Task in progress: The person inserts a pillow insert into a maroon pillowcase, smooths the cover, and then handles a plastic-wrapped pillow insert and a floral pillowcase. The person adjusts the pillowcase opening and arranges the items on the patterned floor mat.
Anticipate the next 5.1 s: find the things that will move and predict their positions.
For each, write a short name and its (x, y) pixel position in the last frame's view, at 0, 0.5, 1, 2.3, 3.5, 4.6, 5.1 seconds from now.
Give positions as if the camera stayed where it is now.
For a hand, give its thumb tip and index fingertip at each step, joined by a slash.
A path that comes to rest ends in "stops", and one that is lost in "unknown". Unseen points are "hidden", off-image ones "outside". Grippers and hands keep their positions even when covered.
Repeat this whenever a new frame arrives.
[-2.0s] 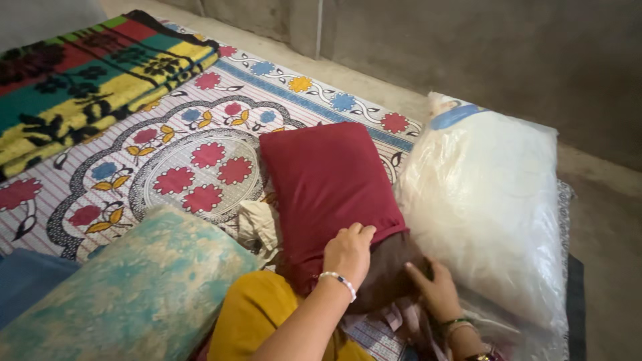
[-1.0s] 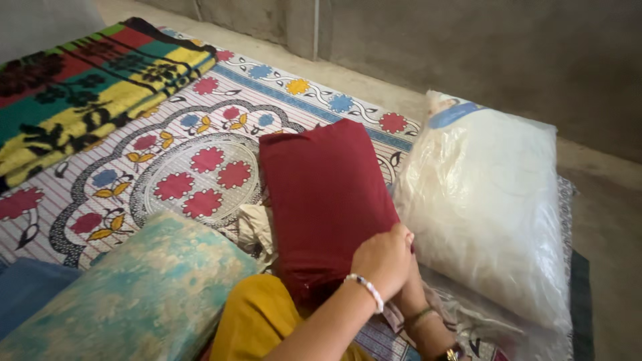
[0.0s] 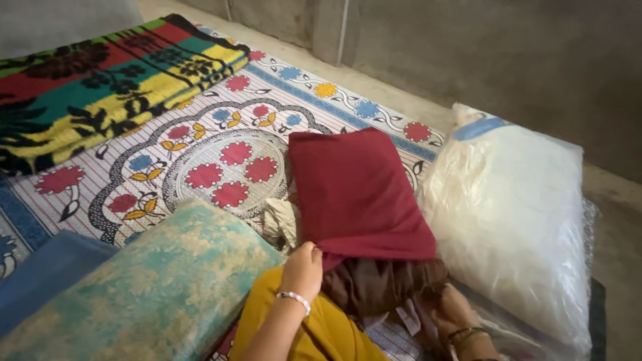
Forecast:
maroon pillowcase: (359, 199) (351, 175) (371, 255) (380, 214) (387, 223) (423, 212) (420, 226)
brown pillow insert: (381, 283) (392, 173) (420, 208) (442, 159) (411, 153) (466, 115) (428, 146)
left hand: (317, 247)/(314, 249) (281, 122)/(300, 126) (308, 141)/(320, 145) (301, 71)/(308, 63) (326, 133)/(324, 107) (340, 68)/(330, 80) (314, 116)/(311, 116)
right hand: (434, 277)/(423, 275) (483, 157)/(477, 152) (514, 171)/(488, 187) (591, 134)/(558, 148) (537, 146)/(516, 151) (542, 165)/(547, 149) (514, 205)/(552, 153)

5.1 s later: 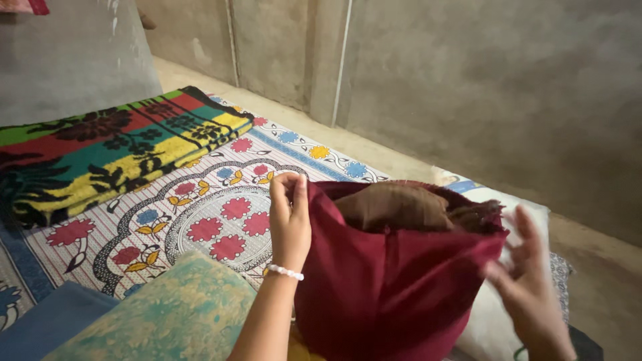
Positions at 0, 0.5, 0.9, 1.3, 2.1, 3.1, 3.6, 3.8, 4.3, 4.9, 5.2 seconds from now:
maroon pillowcase: (396, 281) (401, 278) (405, 258) (425, 304) (425, 293) (413, 302) (419, 298) (419, 304) (417, 306) (427, 299) (457, 259)
left hand: (303, 179)/(301, 178) (297, 193)/(297, 180) (297, 235)/(306, 233) (366, 276)/(349, 255) (414, 284)/(403, 253) (432, 323)/(435, 291) (403, 309)/(397, 274) (358, 279)/(344, 251) (348, 282)/(324, 256) (334, 284)/(355, 293) (385, 274)/(392, 279)
right hand: (481, 264)/(510, 217) (500, 263)/(506, 261) (417, 152)/(424, 137) (419, 318)/(441, 289) (481, 273)/(506, 253) (471, 313)/(494, 292) (406, 336)/(424, 300) (395, 293)/(409, 265) (441, 279)/(472, 268) (463, 310)/(493, 320) (514, 345)/(521, 341)

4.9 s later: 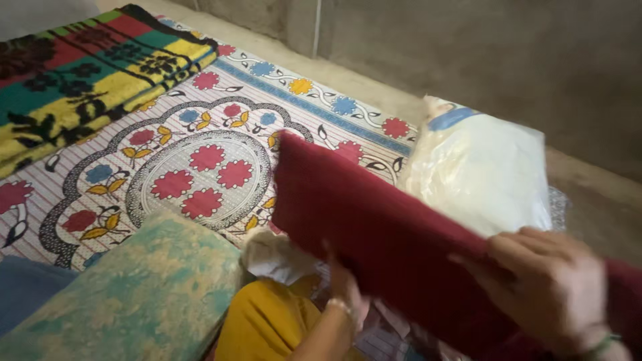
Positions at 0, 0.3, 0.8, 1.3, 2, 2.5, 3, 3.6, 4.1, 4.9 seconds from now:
maroon pillowcase: (421, 251) (454, 207) (426, 250) (423, 249) (426, 249) (417, 244) (402, 248) (533, 203) (493, 285) (452, 271)
brown pillow insert: hidden hidden hidden hidden hidden hidden hidden (536, 31) (506, 199) (469, 186)
left hand: (319, 242)/(341, 247) (373, 226)/(380, 231) (428, 239)/(419, 220) (447, 245)/(443, 208) (397, 242)/(393, 210) (344, 241)/(317, 210) (298, 226)/(296, 234) (441, 99)/(405, 127) (489, 310)/(439, 282) (338, 202)/(338, 193)
right hand: (464, 263)/(498, 271) (513, 291)/(520, 287) (478, 256)/(494, 234) (497, 218)/(528, 197) (422, 250)/(442, 223) (363, 215)/(370, 197) (403, 195)/(408, 191) outside outside/(617, 156) (608, 234)/(593, 216)

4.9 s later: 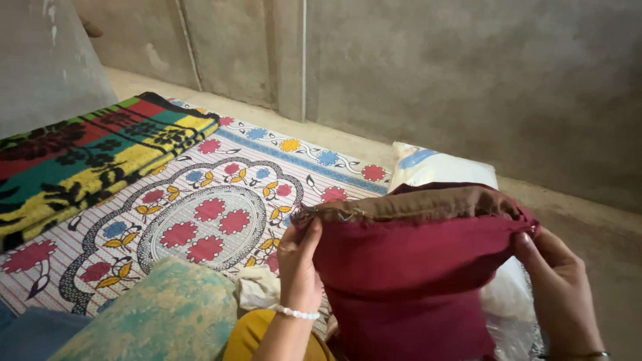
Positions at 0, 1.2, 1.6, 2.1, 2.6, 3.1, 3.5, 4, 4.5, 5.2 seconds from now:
maroon pillowcase: (411, 276) (428, 265) (478, 228) (419, 271) (420, 281) (334, 248) (294, 258) (304, 266) (276, 248) outside
brown pillow insert: (416, 206) (457, 202) (489, 119) hidden hidden hidden hidden hidden hidden hidden
left hand: (317, 225)/(318, 219) (346, 170)/(348, 170) (380, 95)/(379, 94) (422, 307)/(403, 261) (386, 317)/(357, 280) (271, 232)/(289, 232) (195, 270)/(201, 273) (224, 285)/(217, 290) (189, 231)/(179, 225) (37, 318)/(4, 316)
right hand: (526, 236)/(516, 223) (516, 272)/(517, 253) (581, 211)/(594, 214) (453, 299)/(479, 276) (464, 331)/(474, 324) (333, 312)/(322, 283) (342, 318)/(336, 317) (343, 298)/(349, 308) (308, 267)/(319, 256) outside

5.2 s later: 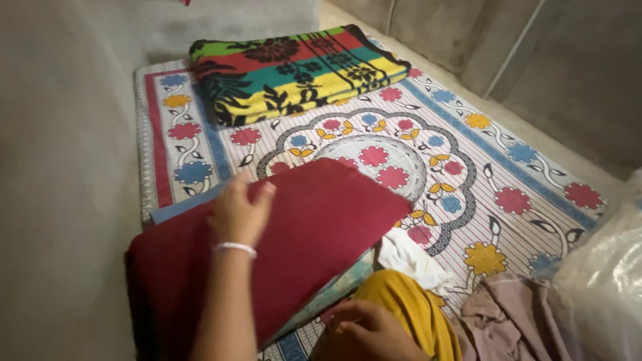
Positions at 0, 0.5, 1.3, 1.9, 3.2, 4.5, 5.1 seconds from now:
maroon pillowcase: (266, 251) (248, 251) (300, 212) stops
plastic-wrapped white pillow: (607, 276) (607, 276) (607, 276) (607, 276) (607, 276) outside outside
dusty pink floral pillowcase: (512, 321) (512, 321) (507, 323) (502, 334) (452, 251) stops
crumpled white cloth: (411, 261) (411, 261) (411, 261) (411, 261) (629, 320) outside outside
left hand: (270, 187)/(249, 175) (359, 234)/(352, 210) (489, 337)/(487, 303) (466, 305)/(462, 300) (596, 331)/(603, 312) (511, 321)/(498, 330) (494, 332)/(484, 333)
right hand: (342, 328)/(331, 317) (388, 304)/(381, 294) outside/(515, 357) outside outside outside outside/(573, 357)

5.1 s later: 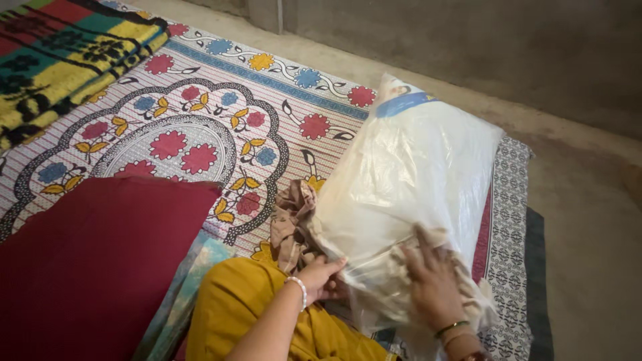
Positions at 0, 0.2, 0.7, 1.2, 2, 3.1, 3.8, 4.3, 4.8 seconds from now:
plastic-wrapped white pillow: (406, 201) (406, 205) (399, 202) (404, 203) (399, 195) (400, 191) (395, 206) (383, 232) (361, 259)
crumpled white cloth: (441, 271) (445, 253) (426, 252) (365, 243) (325, 221) (360, 184) (423, 211) (439, 247) (387, 297)
left hand: (345, 261)/(341, 264) (345, 260)/(342, 261) (287, 229)/(309, 223) (297, 233)/(303, 231) (280, 221)/(293, 226) (286, 231)/(291, 225) (306, 238)/(285, 227) (295, 273)/(292, 256) (333, 247)/(306, 207)
right hand: (398, 274)/(393, 249) (448, 225)/(440, 211) (402, 255)/(425, 235) (325, 258)/(315, 234) (296, 236)/(291, 213) (343, 183)/(338, 176) (397, 228)/(408, 215) (422, 243)/(441, 226) (404, 271)/(402, 269)

